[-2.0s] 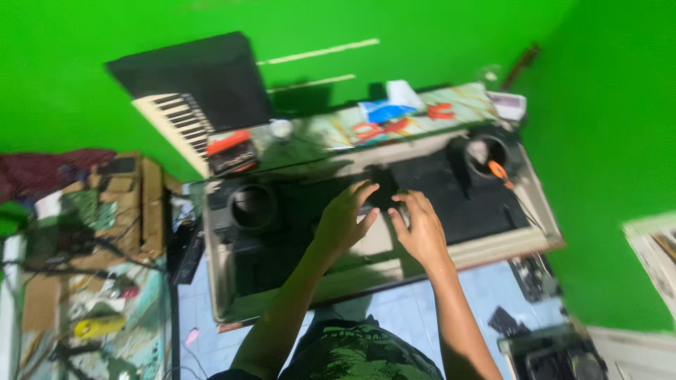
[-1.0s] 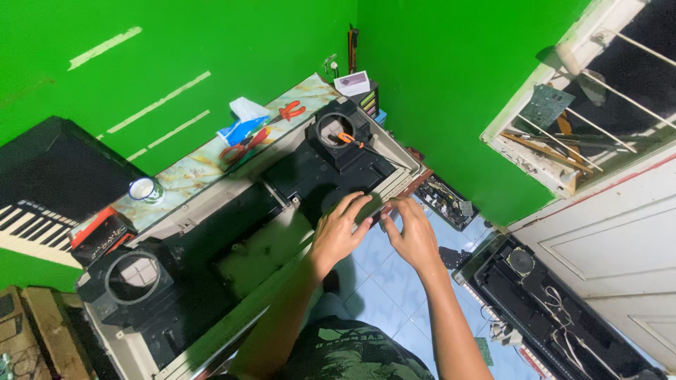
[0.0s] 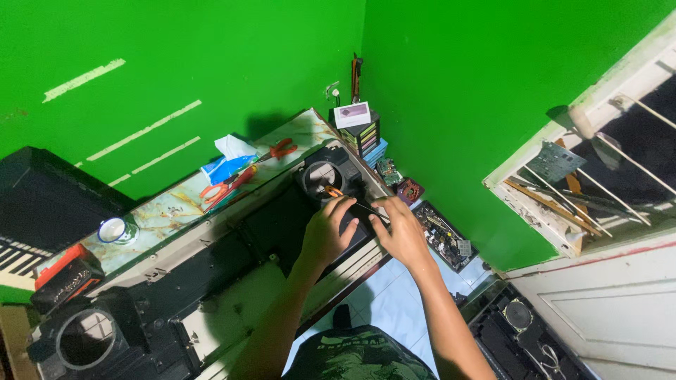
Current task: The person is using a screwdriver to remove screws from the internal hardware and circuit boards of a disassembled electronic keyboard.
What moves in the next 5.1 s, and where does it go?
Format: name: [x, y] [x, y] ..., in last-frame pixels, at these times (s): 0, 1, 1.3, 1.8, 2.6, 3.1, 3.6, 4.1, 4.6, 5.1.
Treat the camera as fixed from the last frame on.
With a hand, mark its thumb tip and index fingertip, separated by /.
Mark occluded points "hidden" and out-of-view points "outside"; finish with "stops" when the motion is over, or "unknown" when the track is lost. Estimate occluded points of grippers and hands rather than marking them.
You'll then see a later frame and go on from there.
orange-handled screwdriver: [338, 194] [338, 194] [338, 194] [336, 182] [333, 185] [332, 185] [334, 179] [349, 177] [369, 180] [384, 188]
left hand: [356, 220]/[352, 199] [344, 184]/[336, 166] [344, 183]/[334, 168] [343, 188]/[334, 178] [341, 186]/[332, 178] [344, 188]/[335, 177] [348, 183]/[340, 173] [362, 186]/[357, 178] [378, 192]/[371, 185] [388, 198]/[383, 194]
right hand: [373, 219]/[376, 205] [357, 174]/[355, 161] [354, 176]/[349, 166] [351, 183]/[346, 174] [347, 189]/[341, 183] [347, 191]/[341, 185] [348, 185]/[343, 174] [360, 181]/[351, 166] [379, 179]/[373, 169] [394, 182]/[388, 173]

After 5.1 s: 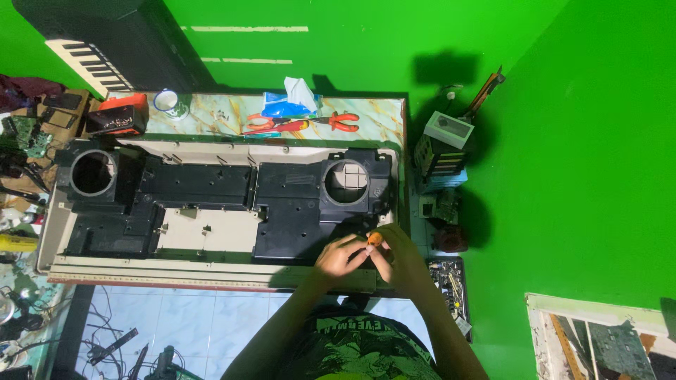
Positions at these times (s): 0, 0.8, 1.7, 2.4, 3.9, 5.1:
orange-handled screwdriver: [375, 240] [364, 240] [354, 230] [391, 222] [396, 221] [391, 231]
left hand: [368, 252]/[368, 244] [357, 249]/[357, 243] [345, 243]/[343, 237] [365, 227]/[365, 220] [370, 227]/[373, 220] [370, 227]/[372, 221]
right hand: [369, 249]/[372, 235] [354, 248]/[361, 233] [340, 225]/[347, 231] [378, 224]/[382, 223] [388, 222]/[393, 222] [383, 221]/[384, 209]

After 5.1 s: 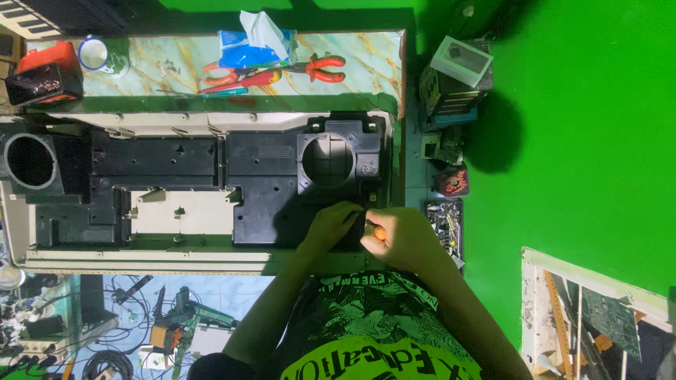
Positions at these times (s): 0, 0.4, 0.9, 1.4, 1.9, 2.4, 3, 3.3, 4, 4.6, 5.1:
left hand: [356, 216]/[359, 208] [356, 218]/[359, 209] [359, 230]/[362, 219] [358, 230]/[362, 222] [354, 235]/[358, 225] [357, 229]/[361, 222] [349, 227]/[357, 216] [355, 227]/[357, 217] [365, 222]/[367, 214] [371, 219]/[370, 214] [374, 216]/[370, 213]
right hand: [366, 236]/[368, 216] [358, 241]/[359, 222] [356, 241]/[350, 225] [347, 232]/[361, 211] [348, 235]/[360, 228] [348, 232]/[372, 235] [349, 231]/[359, 226] [350, 234]/[358, 229] [352, 224]/[377, 229] [352, 234]/[362, 227] [354, 225]/[372, 231]

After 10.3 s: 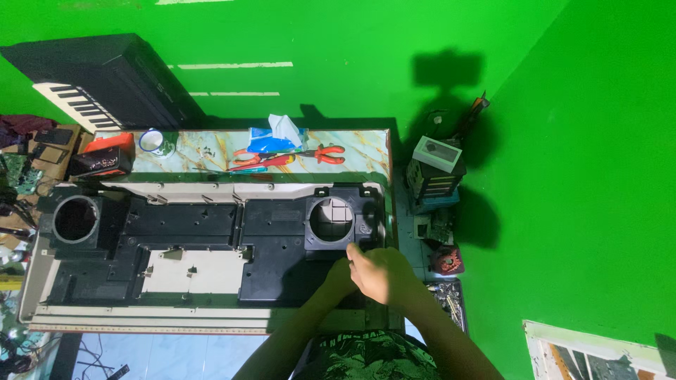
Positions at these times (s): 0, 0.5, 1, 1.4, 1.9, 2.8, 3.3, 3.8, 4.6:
right hand: [351, 270]/[352, 253] [350, 270]/[368, 256] [354, 266]/[357, 256] [354, 265]/[363, 255] [354, 261]/[362, 257] [355, 256]/[369, 258] [357, 268]/[364, 256] [353, 262]/[356, 247] [350, 256]/[375, 266]

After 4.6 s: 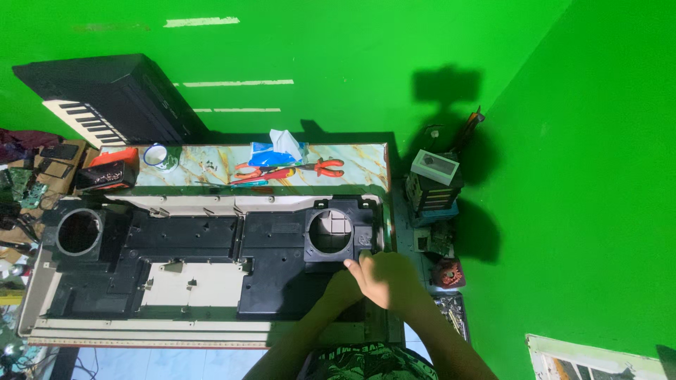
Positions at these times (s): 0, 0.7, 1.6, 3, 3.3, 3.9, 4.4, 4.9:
right hand: [347, 267]/[371, 277] [348, 272]/[366, 270] [356, 276]/[357, 259] [348, 266]/[360, 259] [354, 275]/[355, 267] [348, 265]/[358, 253] [357, 274]/[358, 260] [347, 265]/[354, 252]

